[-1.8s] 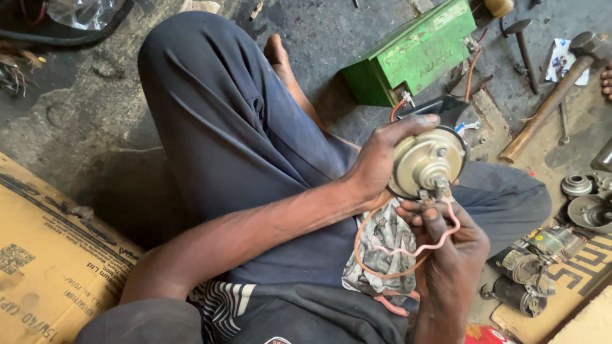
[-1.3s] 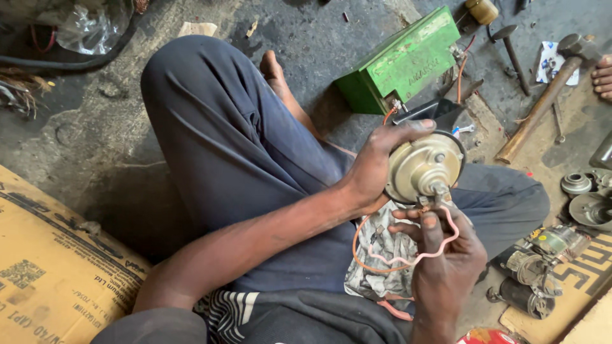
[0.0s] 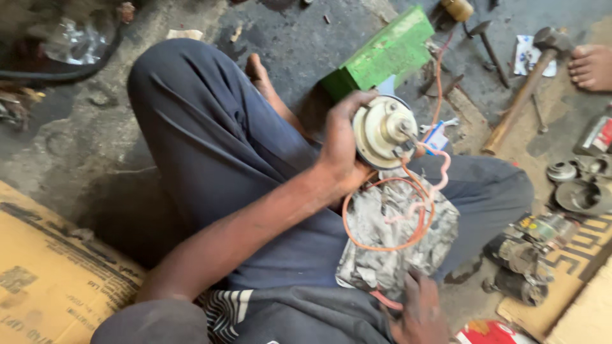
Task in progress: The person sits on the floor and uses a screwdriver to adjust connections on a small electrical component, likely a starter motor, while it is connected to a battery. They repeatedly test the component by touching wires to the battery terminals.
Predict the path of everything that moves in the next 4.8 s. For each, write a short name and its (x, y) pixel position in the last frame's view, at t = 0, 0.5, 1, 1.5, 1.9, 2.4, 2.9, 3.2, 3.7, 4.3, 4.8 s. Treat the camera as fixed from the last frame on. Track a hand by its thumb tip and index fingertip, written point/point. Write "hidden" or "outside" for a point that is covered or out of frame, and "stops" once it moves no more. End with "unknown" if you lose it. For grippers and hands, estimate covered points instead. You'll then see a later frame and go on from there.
brass and black vehicle horn: (385, 130) (379, 111) (387, 124) (394, 133) (394, 136) (389, 136) (384, 135) (369, 111) (371, 111) (378, 117) (384, 123)
red-handled pliers: (387, 299) (405, 269) (428, 228) (417, 218) (414, 217) (409, 215) (415, 245) (347, 305) (349, 291) stops
wavy pink wire: (438, 187) (415, 178) (416, 192) (412, 206) (409, 208) (406, 207) (404, 204) (396, 185) (400, 183) (399, 192) (389, 201)
long orange wire: (352, 239) (340, 218) (335, 221) (331, 225) (333, 226) (328, 221) (325, 217) (319, 210) (325, 211) stops
red-orange test wire: (421, 218) (421, 218) (421, 218) (421, 218) (421, 218) (421, 218) (421, 218) (421, 218) (421, 218) (426, 167) (432, 171)
left hand: (368, 95)/(389, 104) (363, 75)/(383, 82) (381, 85)/(397, 98) (397, 98)/(406, 111) (395, 105)/(401, 116) (386, 107)/(397, 122) (376, 104)/(397, 119) (351, 75)/(386, 87) (353, 73)/(392, 85) (360, 88)/(382, 90) (370, 95)/(380, 94)
right hand: (385, 306)/(404, 271) (435, 287)/(444, 253) (425, 240)/(419, 201) (415, 236)/(409, 207) (411, 237)/(417, 201) (391, 228)/(396, 218) (411, 260)/(410, 230) (373, 315)/(367, 295) (413, 207)/(418, 189) (424, 159)/(430, 154) (421, 159)/(428, 153)

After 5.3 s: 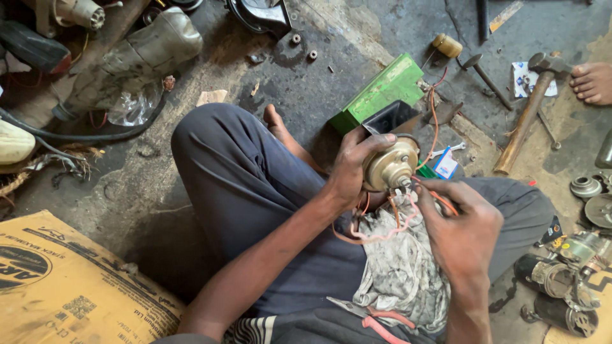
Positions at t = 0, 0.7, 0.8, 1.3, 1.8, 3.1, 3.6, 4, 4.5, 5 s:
brass and black vehicle horn: (392, 159) (387, 156) (387, 155) (386, 155) (368, 148) (366, 136) (374, 142) (363, 121) (366, 112) (386, 97)
wavy pink wire: (394, 231) (414, 220) (418, 222) (399, 234) (371, 227) (336, 199) (348, 213) (348, 204) (395, 147) (405, 145)
long orange wire: (339, 235) (342, 237) (348, 240) (347, 261) (328, 248) (344, 227) (337, 212) stops
red-orange test wire: (441, 199) (432, 196) (432, 217) (433, 197) (433, 197) (431, 184) (391, 184) (396, 172) (388, 162) (386, 165)
left hand: (388, 139)/(398, 131) (376, 132)/(386, 130) (370, 130)/(382, 131) (360, 130)/(368, 129) (352, 115)/(364, 120) (341, 108)/(351, 108) (354, 121)/(363, 120) (359, 113)/(363, 103) (382, 113)/(373, 109) (409, 99)/(377, 85)
right hand: (421, 191)/(425, 180) (432, 220)/(432, 203) (437, 224)/(434, 203) (406, 219)/(395, 230) (390, 204)/(378, 211) (437, 209)/(435, 200) (401, 183)/(404, 178) (406, 187)/(405, 183) (410, 170)/(405, 160) (406, 169)/(404, 161)

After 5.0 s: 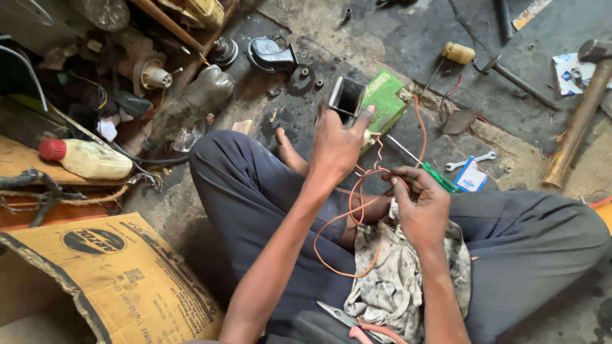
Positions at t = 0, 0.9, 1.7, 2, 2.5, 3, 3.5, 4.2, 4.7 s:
brass and black vehicle horn: (352, 110) (357, 114) (353, 115) (386, 80) (422, 58) (441, 55) (443, 53) stops
wavy pink wire: (379, 153) (384, 161) (386, 163) (396, 153) (401, 142) (404, 139) (396, 141) (399, 141) (392, 148)
red-orange test wire: (368, 175) (415, 171) (416, 171) (417, 170) (411, 160) (406, 159) (393, 175) stops
left hand: (370, 109)/(347, 100) (371, 114)/(350, 100) (366, 115)/(350, 96) (399, 79)/(389, 85) (442, 48)/(419, 53) (465, 52)/(444, 46) (466, 59)/(440, 34) (464, 58)/(441, 45) (462, 58)/(442, 42)
right hand: (395, 179)/(394, 171) (503, 176)/(502, 168) (499, 177)/(496, 167) (481, 171)/(477, 162) (456, 165)/(452, 157) (439, 159)/(437, 151) (414, 121)/(412, 116) (412, 119)/(409, 115) (406, 125)/(402, 114)

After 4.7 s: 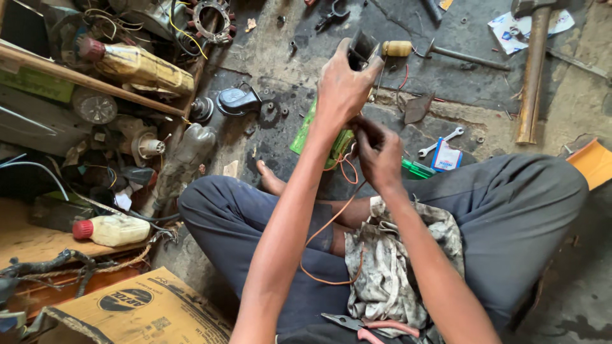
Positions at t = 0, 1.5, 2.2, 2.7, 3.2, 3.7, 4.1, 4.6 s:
brass and black vehicle horn: (363, 54) (293, 124) (300, 125) (299, 125) (312, 115) (304, 123) (304, 127) (325, 89)
green-handled screwdriver: (413, 167) (380, 152) (317, 167) (272, 168) (339, 167) (397, 174) (417, 105) (457, 102)
wavy pink wire: (350, 151) (324, 156) (332, 161) (330, 163) (338, 163) (329, 169) (335, 165) (355, 142)
red-orange test wire: (351, 177) (375, 154) (375, 154) (375, 154) (375, 154) (375, 154) (375, 154) (398, 154)
left hand: (379, 57)/(362, 48) (275, 107)/(291, 99) (289, 105)/(304, 102) (291, 104)/(304, 103) (310, 114)/(321, 103) (307, 122)/(317, 118) (299, 122)/(309, 121) (328, 83)/(329, 96)
right hand: (359, 127)/(353, 118) (403, 152)/(409, 133) (375, 171)/(380, 142) (340, 162)/(339, 134) (399, 161)/(401, 156) (450, 167)/(439, 166) (449, 95)/(463, 87) (476, 78)/(461, 83)

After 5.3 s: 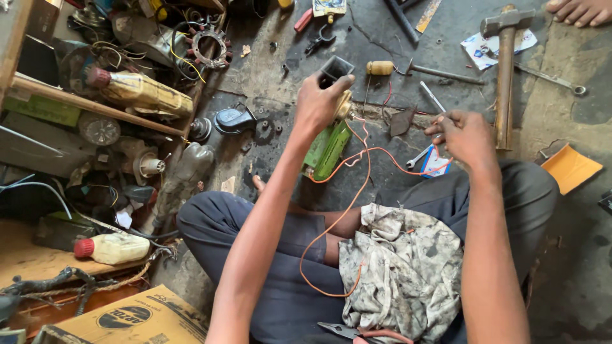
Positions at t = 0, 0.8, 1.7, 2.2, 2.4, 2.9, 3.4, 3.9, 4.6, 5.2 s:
brass and black vehicle horn: (338, 84) (345, 80) (343, 78) (345, 77) (345, 77) (350, 74) (351, 74) (349, 77) (280, 134) (284, 135)
green-handled screwdriver: (437, 105) (437, 105) (437, 105) (437, 105) (437, 105) (437, 105) (437, 105) (437, 105) (437, 105) (415, 120)
wavy pink wire: (361, 153) (356, 151) (353, 150) (355, 150) (356, 151) (353, 150) (346, 153) (341, 144) (334, 131) (326, 143)
red-orange test wire: (400, 167) (389, 160) (372, 158) (373, 172) (374, 172) (367, 171) (356, 171) (340, 154) (380, 156) (388, 180)
left hand: (351, 78)/(343, 86) (357, 78)/(350, 75) (355, 76)/(347, 72) (357, 76)/(349, 73) (356, 76)/(349, 73) (362, 78)/(351, 74) (364, 80)/(352, 72) (363, 80)/(350, 69) (271, 120)/(287, 114) (270, 123)/(289, 117)
right hand: (439, 115)/(430, 122) (411, 115)/(405, 108) (368, 143)/(360, 133) (369, 139)/(359, 132) (371, 146)/(376, 140) (367, 127)/(372, 123) (351, 130)/(355, 126) (346, 143)/(351, 132) (416, 108)/(415, 108) (442, 120)/(459, 109)

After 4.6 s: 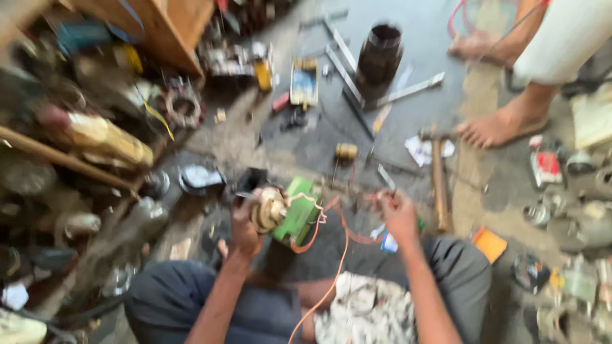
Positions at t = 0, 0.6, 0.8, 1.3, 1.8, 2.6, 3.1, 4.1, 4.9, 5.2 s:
brass and black vehicle horn: (263, 204) (269, 206) (268, 205) (274, 204) (278, 204) (282, 199) (291, 201) (322, 164) stops
green-handled screwdriver: (390, 183) (403, 203) (401, 196) (339, 256) (341, 241) (348, 252) (344, 248) (391, 217) (378, 204) (373, 212)
wavy pink wire: (317, 207) (313, 218) (312, 217) (308, 221) (308, 228) (308, 241) (311, 244) (334, 224) stops
red-orange test wire: (351, 232) (358, 256) (358, 256) (358, 256) (358, 256) (358, 256) (358, 256) (358, 256) (353, 262) (357, 267)
left hand: (257, 191)/(271, 186) (255, 193)/(275, 190) (255, 189)/(275, 190) (264, 187)/(280, 190) (273, 190)/(285, 192) (285, 202)/(293, 193) (295, 202)/(297, 196) (331, 164)/(321, 172) (334, 163)/(326, 163) (335, 163)/(326, 166)
right hand: (379, 193)/(378, 193) (397, 205)/(409, 196) (395, 199)/(398, 193) (347, 269)/(345, 248) (350, 252)/(348, 233) (361, 253)/(346, 245) (351, 266)/(343, 241) (391, 218)/(387, 214) (371, 209)/(377, 198) (350, 212)/(357, 209)

